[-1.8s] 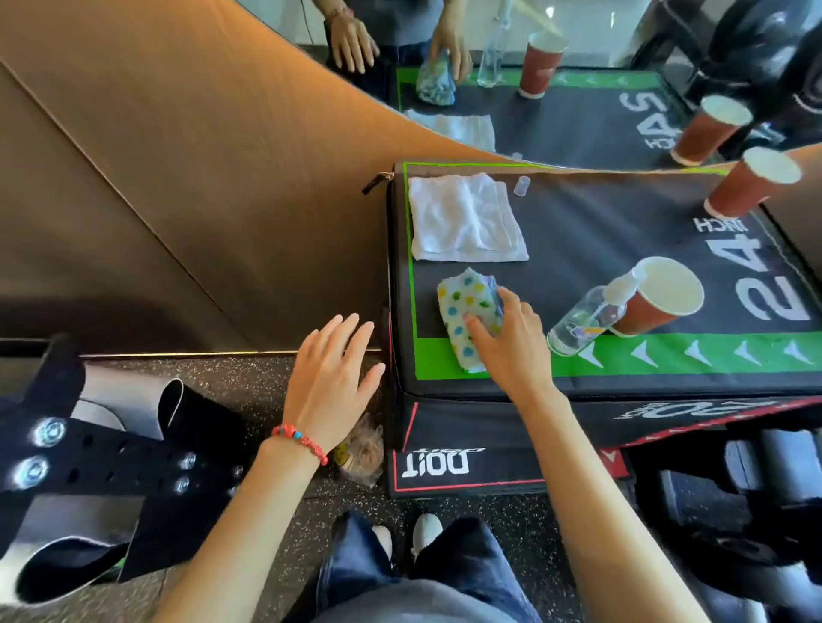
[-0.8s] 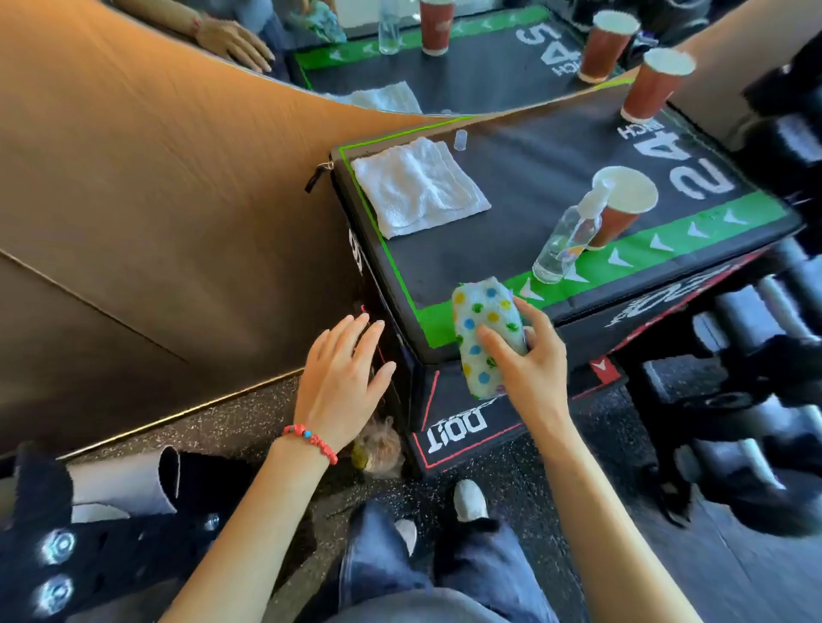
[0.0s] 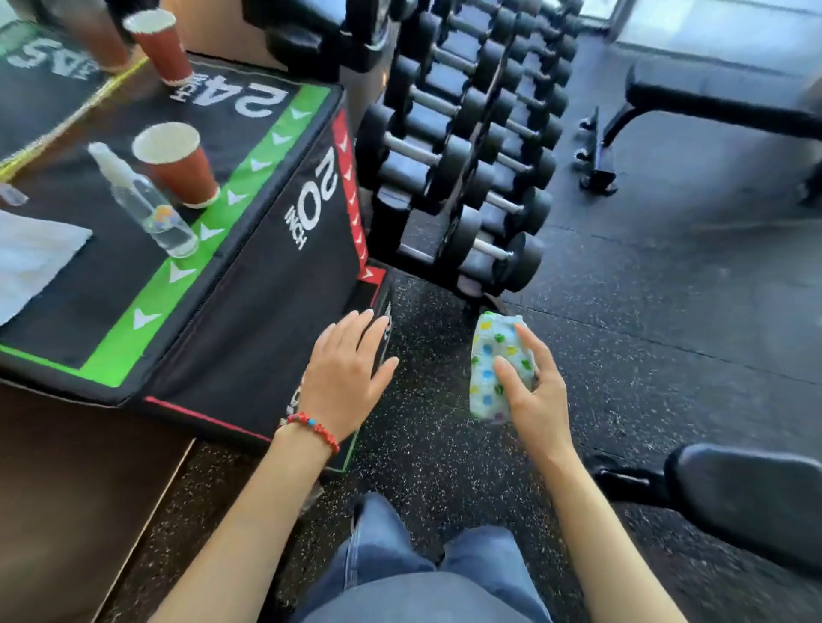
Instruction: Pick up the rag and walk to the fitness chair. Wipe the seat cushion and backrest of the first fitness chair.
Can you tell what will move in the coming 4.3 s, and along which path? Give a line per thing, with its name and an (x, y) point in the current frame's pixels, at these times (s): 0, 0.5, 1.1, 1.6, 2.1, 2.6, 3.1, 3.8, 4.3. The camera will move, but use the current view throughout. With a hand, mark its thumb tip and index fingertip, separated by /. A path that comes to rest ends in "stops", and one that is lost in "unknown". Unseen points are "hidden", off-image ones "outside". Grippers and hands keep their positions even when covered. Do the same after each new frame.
light blue polka-dot rag: (501, 366) (781, 479) outside outside outside (781, 527) (740, 506) (742, 466) (722, 454)
left hand: (391, 356)/(378, 328) (644, 400)/(618, 369) outside/(813, 364) outside (802, 469)/(788, 446) (719, 464)/(724, 447) (711, 463)/(719, 448) (695, 456)/(699, 437) (689, 450)/(690, 433)
right hand: (495, 360)/(511, 323) (778, 470)/(816, 445) outside outside outside (786, 515)/(799, 518) (741, 492)/(761, 500) (750, 458)/(763, 457) (720, 447)/(733, 445)

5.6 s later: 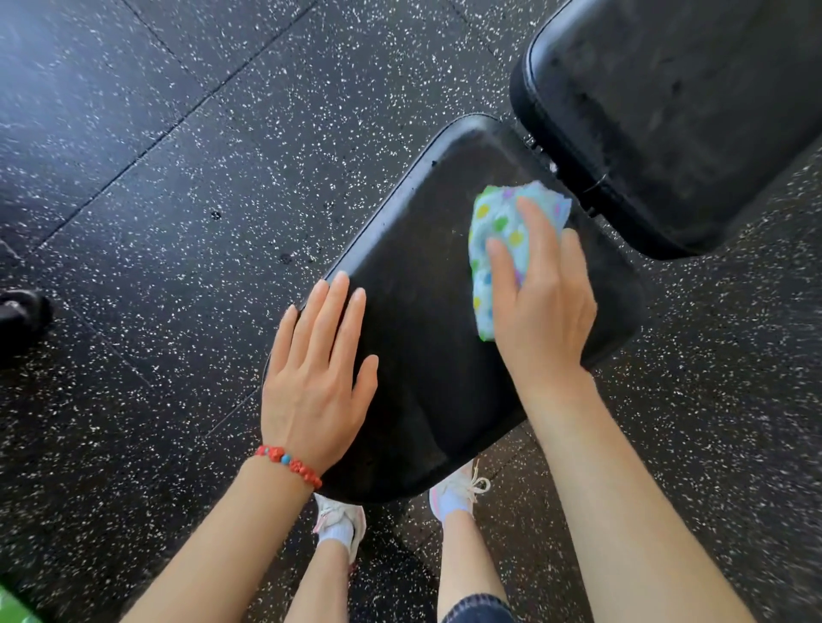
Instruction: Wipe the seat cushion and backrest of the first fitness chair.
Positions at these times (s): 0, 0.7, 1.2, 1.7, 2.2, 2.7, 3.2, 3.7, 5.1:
light blue polka-dot rag: (514, 253) (484, 190) (600, 260) (617, 272) (731, 165) (689, 136) (654, 112) (617, 52) outside
left hand: (362, 344)/(350, 287) (364, 345)/(350, 287) (450, 317)/(442, 257) (453, 314)/(442, 253) (522, 262)/(492, 202) (557, 215)/(513, 173) (556, 210)/(509, 170) (556, 208)/(509, 168) (667, 93)/(615, 54)
right hand: (496, 235)/(524, 200) (463, 185)/(488, 141) (583, 236)/(609, 202) (603, 258)/(612, 227) (716, 159)/(738, 107) (663, 135)/(677, 89) (629, 118)/(637, 65) (587, 55)/outside outside

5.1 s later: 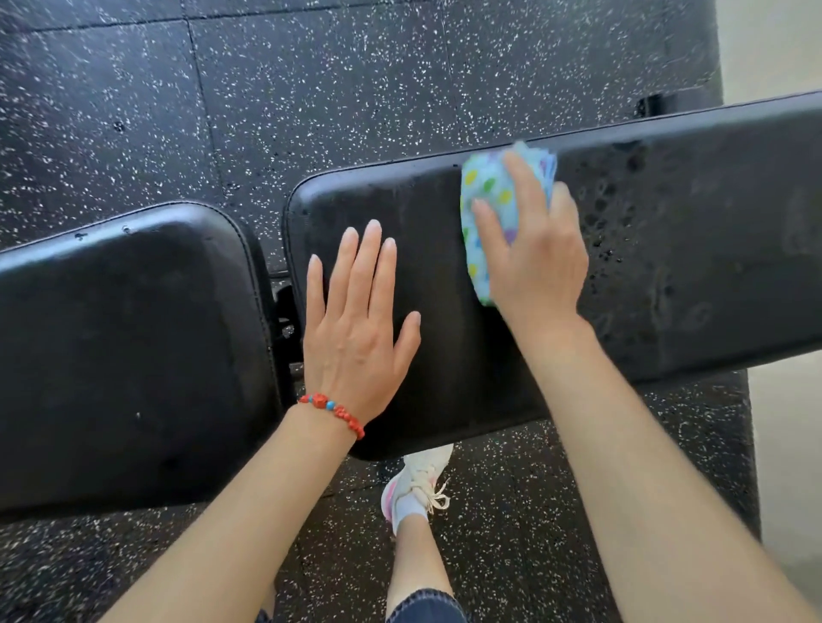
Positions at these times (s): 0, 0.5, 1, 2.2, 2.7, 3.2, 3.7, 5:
light blue polka-dot rag: (505, 218) (562, 335) (603, 299) (671, 228) (724, 302) (760, 217) (801, 151) outside
left hand: (405, 301)/(379, 238) (459, 292)/(436, 227) (461, 292)/(438, 229) (585, 262)/(570, 199) (584, 263)/(570, 203) (669, 242)/(654, 187) (669, 241)/(650, 188) (781, 223)/(768, 172)
right hand: (482, 205)/(510, 164) (543, 320)/(566, 285) (588, 287)/(604, 248) (656, 205)/(678, 173) (709, 292)/(725, 258) (752, 205)/(769, 171) (794, 131)/(812, 101) outside

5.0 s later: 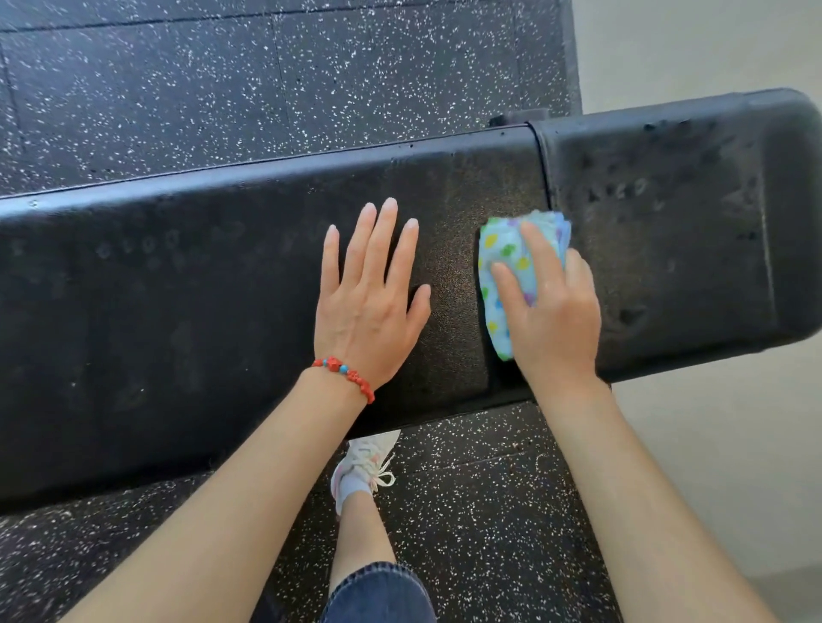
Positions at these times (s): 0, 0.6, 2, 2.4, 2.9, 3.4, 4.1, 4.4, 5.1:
light blue polka-dot rag: (521, 277) (540, 354) (622, 286) (650, 168) (691, 232) (728, 247) (769, 297) (782, 274) (809, 229)
left hand: (415, 276)/(400, 219) (416, 275)/(401, 219) (523, 261)/(509, 207) (580, 229)/(564, 177) (586, 224)/(571, 170) (612, 215)/(592, 160) (686, 237)/(679, 184) (682, 239)/(677, 185) (716, 219)/(709, 163)
right hand: (500, 257)/(523, 225) (524, 343)/(550, 307) (604, 278)/(619, 242) (639, 153)/(658, 117) (678, 213)/(689, 182) (717, 233)/(731, 200) (757, 285)/(771, 258) (774, 253)/(785, 230) (803, 208)/(807, 181)

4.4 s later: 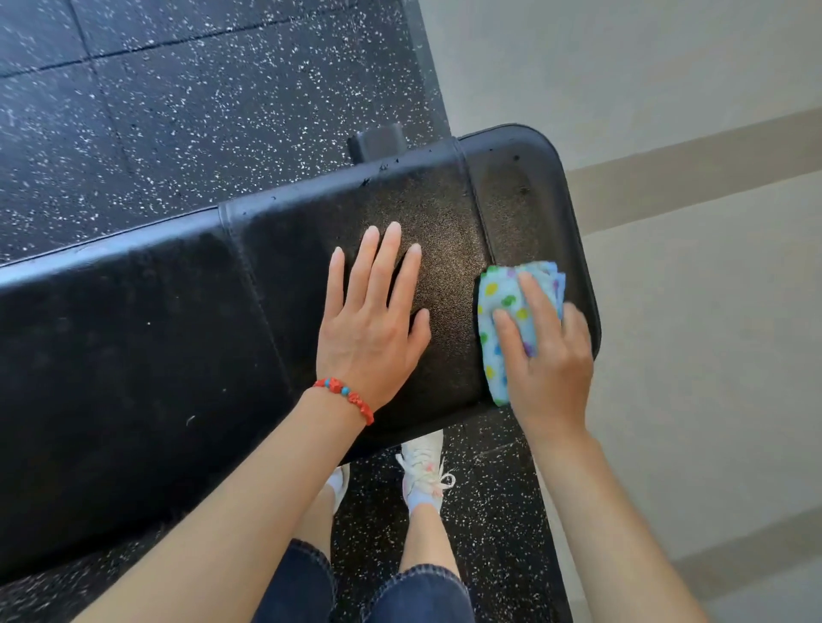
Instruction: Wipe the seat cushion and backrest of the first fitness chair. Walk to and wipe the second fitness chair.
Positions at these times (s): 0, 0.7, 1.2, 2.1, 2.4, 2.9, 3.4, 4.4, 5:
light blue polka-dot rag: (518, 326) (543, 274) (564, 295) outside outside outside hidden hidden hidden
left hand: (415, 299)/(404, 242) (454, 272)/(436, 214) (455, 277)/(435, 221) (748, 480)/(691, 379) outside outside unknown
right hand: (502, 308)/(524, 276) (527, 256)/(541, 222) (552, 281)/(566, 246) outside outside outside unknown

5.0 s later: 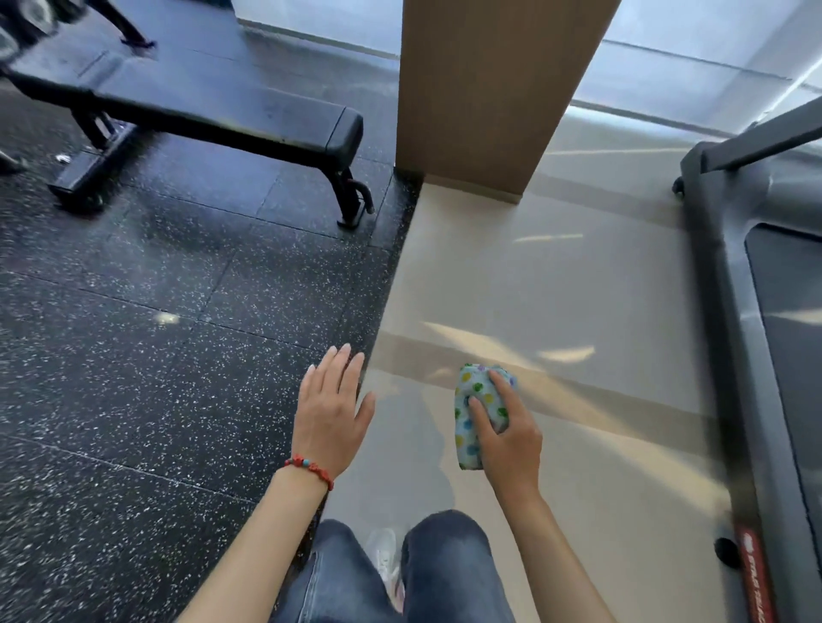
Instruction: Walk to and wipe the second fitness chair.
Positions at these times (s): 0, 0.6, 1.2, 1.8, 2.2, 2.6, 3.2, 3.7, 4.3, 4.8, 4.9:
light blue polka-dot rag: (483, 412) (388, 182) (316, 93) (339, 80) (345, 115) (342, 140) (354, 118) (335, 126) (339, 111) (323, 125) (328, 114)
left hand: (370, 389)/(358, 364) (306, 187)/(291, 192) (250, 80)/(246, 83) (285, 67)/(282, 70) (311, 104)/(309, 100) (320, 137)/(319, 130) (320, 139)/(319, 128) (315, 132)/(314, 123) (301, 131)/(301, 120) (287, 130)/(291, 121) (288, 130)/(291, 120)
right hand: (473, 398)/(486, 367) (377, 175)/(382, 154) (309, 87)/(318, 74) (335, 76)/(344, 68) (341, 113)/(350, 106) (338, 138)/(346, 133) (349, 111)/(357, 109) (332, 123)/(340, 120) (333, 104)/(343, 103) (319, 120)/(328, 119) (322, 107)/(333, 108)

